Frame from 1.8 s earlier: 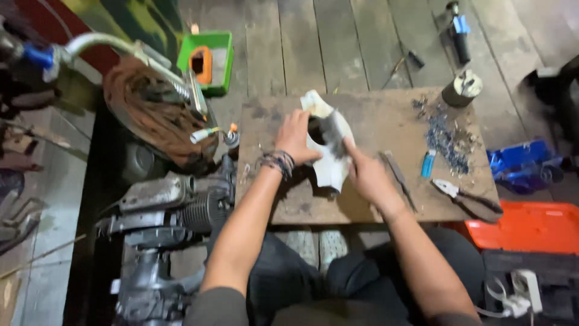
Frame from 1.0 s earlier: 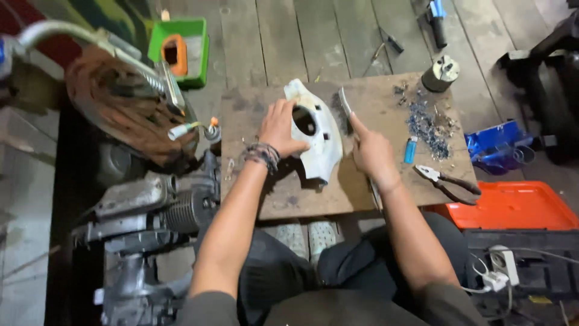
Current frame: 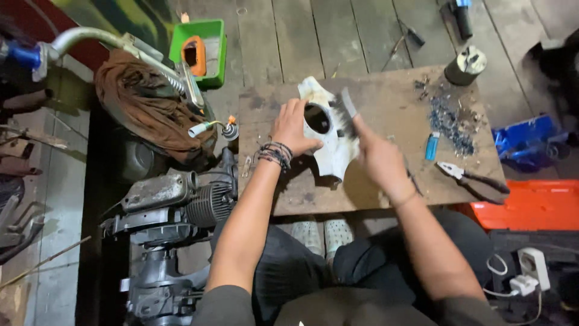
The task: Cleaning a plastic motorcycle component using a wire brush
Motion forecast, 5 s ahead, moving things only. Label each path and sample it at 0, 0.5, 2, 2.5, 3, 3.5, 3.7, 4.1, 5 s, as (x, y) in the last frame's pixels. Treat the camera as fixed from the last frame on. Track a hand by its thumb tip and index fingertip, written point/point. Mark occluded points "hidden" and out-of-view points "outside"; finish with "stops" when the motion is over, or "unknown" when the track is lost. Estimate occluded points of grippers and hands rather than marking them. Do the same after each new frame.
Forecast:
white plastic motorcycle handlebar cover: (329, 130) (332, 132) (332, 132) (321, 134) (341, 133) (337, 131) stops
wire brush with red handle: (353, 116) (368, 113) (371, 124) (368, 121) (384, 110) (362, 123) (358, 121) (358, 129) (357, 113)
left hand: (320, 146)/(307, 103) (324, 145)/(312, 101) (322, 139)/(306, 102) (304, 123)/(312, 87) (318, 127)/(346, 97) (328, 107)/(332, 86) (329, 105)/(331, 87) (325, 103)/(331, 86) (325, 101)/(331, 88)
right hand: (362, 149)/(358, 118) (367, 137)/(360, 108) (371, 142)/(372, 121) (371, 142)/(370, 117) (385, 141)/(386, 107) (359, 156)/(361, 125) (356, 154)/(358, 124) (355, 167)/(356, 135) (348, 144)/(355, 111)

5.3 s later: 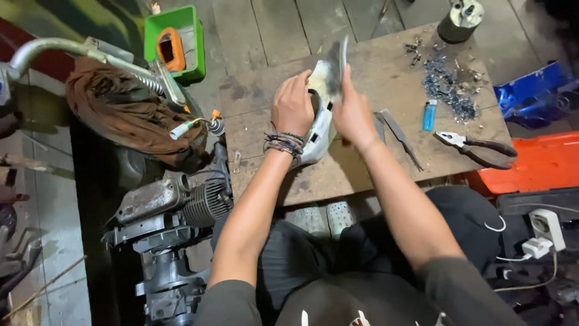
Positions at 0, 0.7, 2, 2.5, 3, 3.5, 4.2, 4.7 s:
wire brush with red handle: (343, 72) (337, 92) (335, 68) (332, 74) (336, 84) (335, 86) (344, 58) (339, 58)
right hand: (330, 106)/(342, 64) (334, 125)/(342, 86) (331, 103)/(338, 64) (326, 108)/(334, 68) (326, 121)/(335, 80) (323, 123)/(333, 80) (337, 90)/(348, 51) (331, 92)/(341, 52)

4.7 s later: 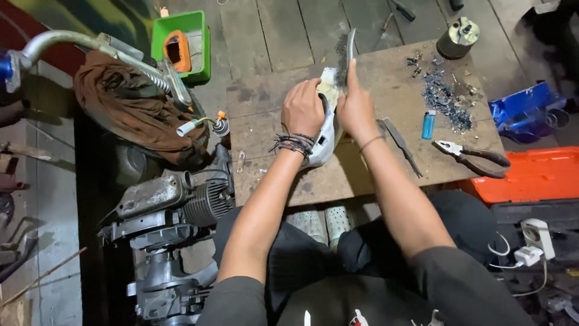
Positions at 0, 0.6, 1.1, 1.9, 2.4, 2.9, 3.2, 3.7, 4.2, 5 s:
wire brush with red handle: (349, 65) (345, 88) (344, 100) (348, 72) (343, 76) (342, 88) (350, 61) (342, 66) (339, 81) (345, 69)
right hand: (340, 97)/(352, 60) (333, 126)/(344, 86) (336, 135)/(347, 100) (346, 105)/(355, 68) (337, 110)/(345, 74) (334, 125)/(345, 87) (345, 93)/(357, 57) (334, 101)/(342, 65) (329, 116)/(338, 77) (341, 103)/(347, 67)

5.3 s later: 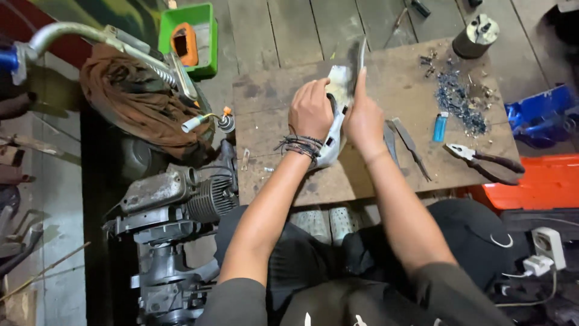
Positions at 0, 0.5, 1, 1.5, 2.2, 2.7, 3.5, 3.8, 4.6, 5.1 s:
white plastic motorcycle handlebar cover: (337, 120) (336, 118) (339, 121) (336, 117) (336, 133) (343, 135) (342, 135) (345, 133) (340, 135) (339, 134)
wire brush with red handle: (359, 71) (357, 63) (358, 69) (382, 86) (410, 97) (385, 90) (418, 85) (428, 81) (392, 128) (385, 106)
left hand: (323, 91)/(329, 79) (323, 89)/(327, 77) (324, 93)/(328, 80) (320, 88)/(324, 77) (317, 114)/(328, 92) (347, 92)/(340, 94) (345, 93)/(340, 93) stops
right hand: (352, 106)/(365, 69) (350, 96)/(361, 58) (355, 102)/(361, 63) (376, 111)/(379, 82) (402, 129)/(413, 90) (383, 123)/(385, 88) (419, 102)/(420, 82) (440, 97)/(429, 80) (408, 149)/(392, 120) (398, 133)/(384, 99)

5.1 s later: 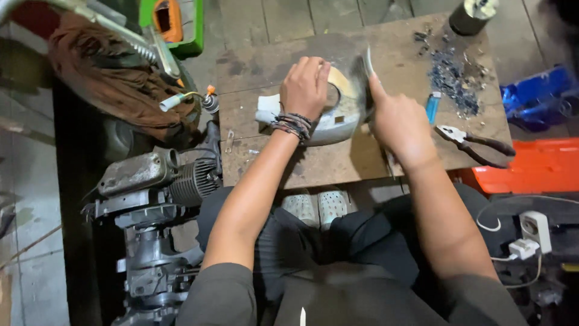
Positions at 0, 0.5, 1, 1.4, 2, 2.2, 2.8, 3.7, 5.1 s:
wire brush with red handle: (371, 81) (396, 81) (389, 98) (405, 80) (418, 74) (395, 78) (412, 70) (402, 72) (366, 91)
left hand: (325, 65)/(323, 69) (325, 66)/(325, 71) (327, 66)/(325, 71) (321, 70)/(319, 75) (329, 76)/(322, 75) stops
right hand: (383, 111)/(371, 74) (403, 98)/(399, 68) (415, 137)/(388, 93) (418, 124)/(403, 76) (420, 114)/(417, 73) (398, 118)/(390, 76) (407, 115)/(402, 75) (410, 117)/(402, 76) (376, 130)/(367, 93)

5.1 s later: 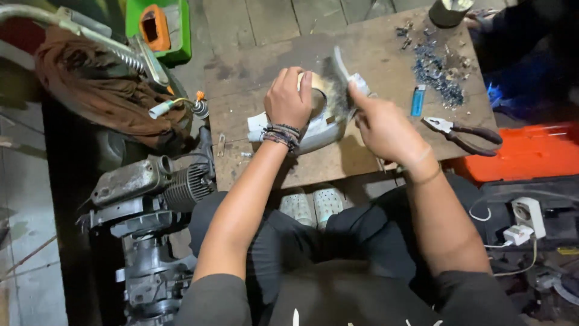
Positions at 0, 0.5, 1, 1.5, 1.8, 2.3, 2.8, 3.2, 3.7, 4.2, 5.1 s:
wire brush with red handle: (347, 85) (367, 64) (375, 63) (366, 71) (368, 64) (344, 80) (369, 61) (347, 83) (377, 63) (395, 64) (374, 68)
right hand: (360, 122)/(349, 86) (372, 112)/(367, 70) (380, 108)/(379, 64) (378, 110)/(370, 71) (376, 106)/(366, 64) (352, 118)/(342, 84) (371, 104)/(365, 62) (358, 114)/(348, 85) (386, 101)/(376, 60) (398, 95)/(398, 62) (377, 100)/(372, 68)

